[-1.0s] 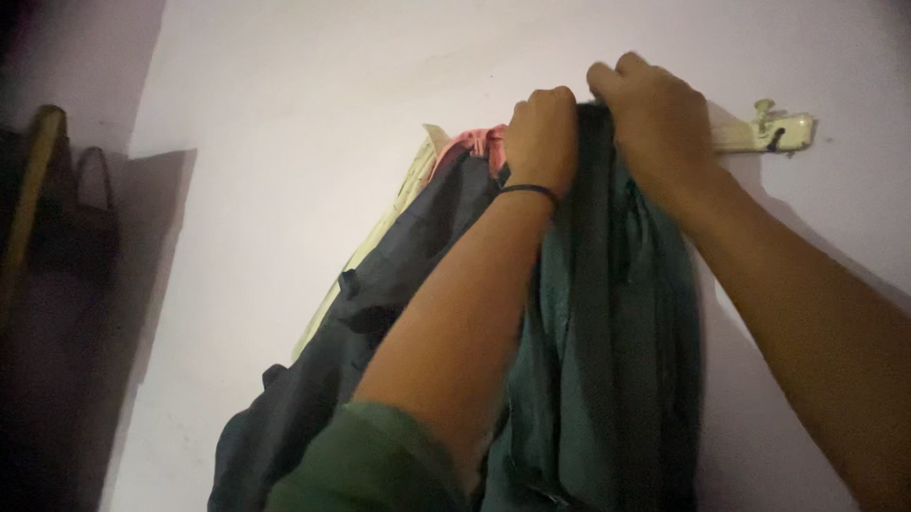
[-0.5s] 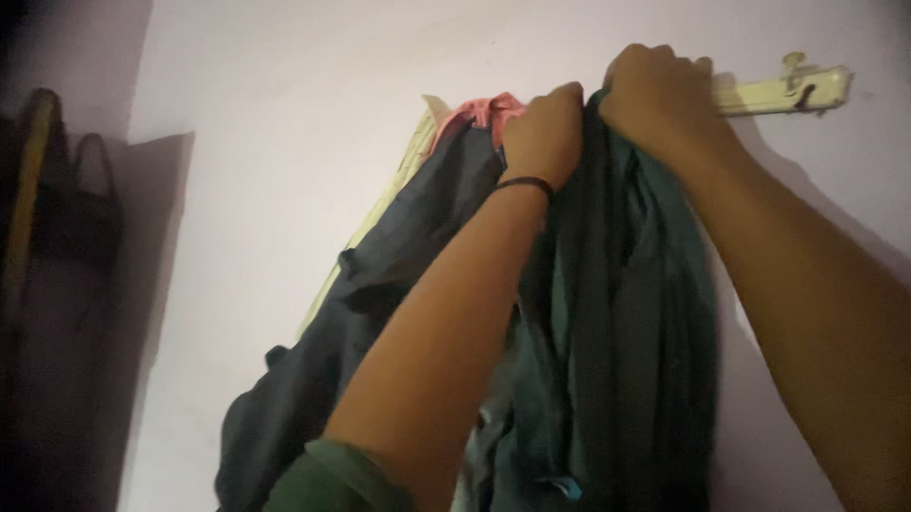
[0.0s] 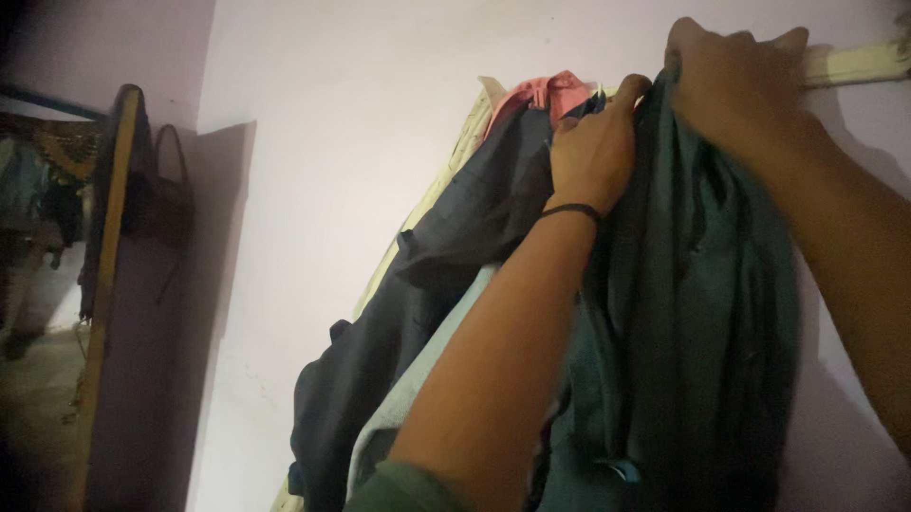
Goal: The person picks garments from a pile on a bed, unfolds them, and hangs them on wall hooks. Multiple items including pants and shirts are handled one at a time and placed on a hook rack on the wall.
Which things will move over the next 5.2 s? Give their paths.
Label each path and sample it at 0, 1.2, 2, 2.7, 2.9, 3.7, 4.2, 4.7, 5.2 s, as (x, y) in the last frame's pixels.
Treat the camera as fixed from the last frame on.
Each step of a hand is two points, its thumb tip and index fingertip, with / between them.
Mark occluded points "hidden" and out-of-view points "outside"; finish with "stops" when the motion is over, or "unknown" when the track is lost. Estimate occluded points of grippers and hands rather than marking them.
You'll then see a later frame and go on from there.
dark green garment: (683, 320) (674, 380) (671, 426) (677, 422) (670, 423) (735, 449) (687, 431) (669, 440) (669, 440)
left hand: (616, 120)/(636, 94) (648, 156)/(642, 131) (636, 243)/(653, 186) (646, 263)/(658, 222) (653, 254)/(645, 225) (654, 269)/(634, 188) (633, 269)/(633, 194) (610, 282)/(624, 206) (602, 290)/(617, 206)
right hand: (684, 76)/(682, 68) (665, 160)/(701, 90) (682, 247)/(721, 177) (636, 271)/(730, 171) (624, 301)/(699, 175) (706, 278)/(716, 177) (620, 277)/(679, 190) (604, 284)/(657, 197) (596, 280)/(638, 199)

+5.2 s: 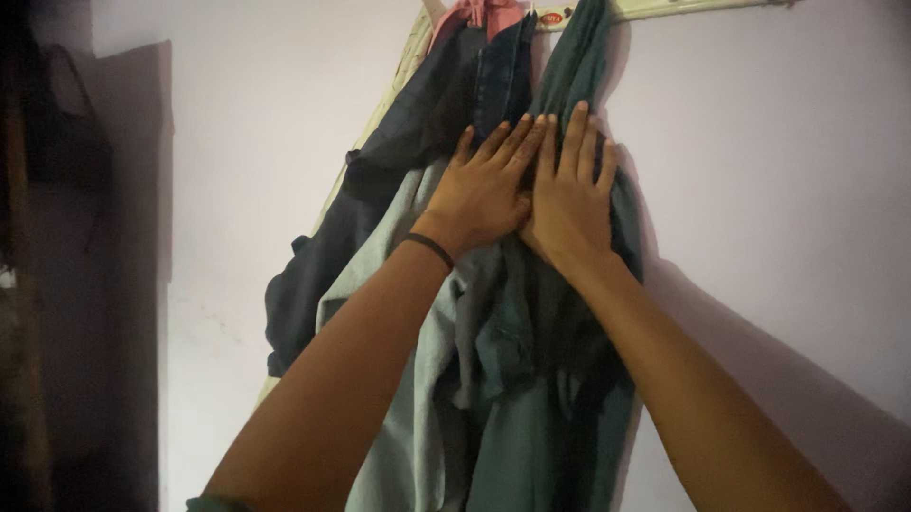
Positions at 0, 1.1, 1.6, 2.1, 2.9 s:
left hand: (528, 199)/(538, 123) (534, 206)/(512, 124) (521, 210)/(509, 132) (491, 226)/(473, 140) (448, 240)/(420, 136)
right hand: (524, 192)/(554, 117) (525, 208)/(563, 130) (523, 192)/(566, 129) (491, 200)/(522, 121) (466, 202)/(506, 113)

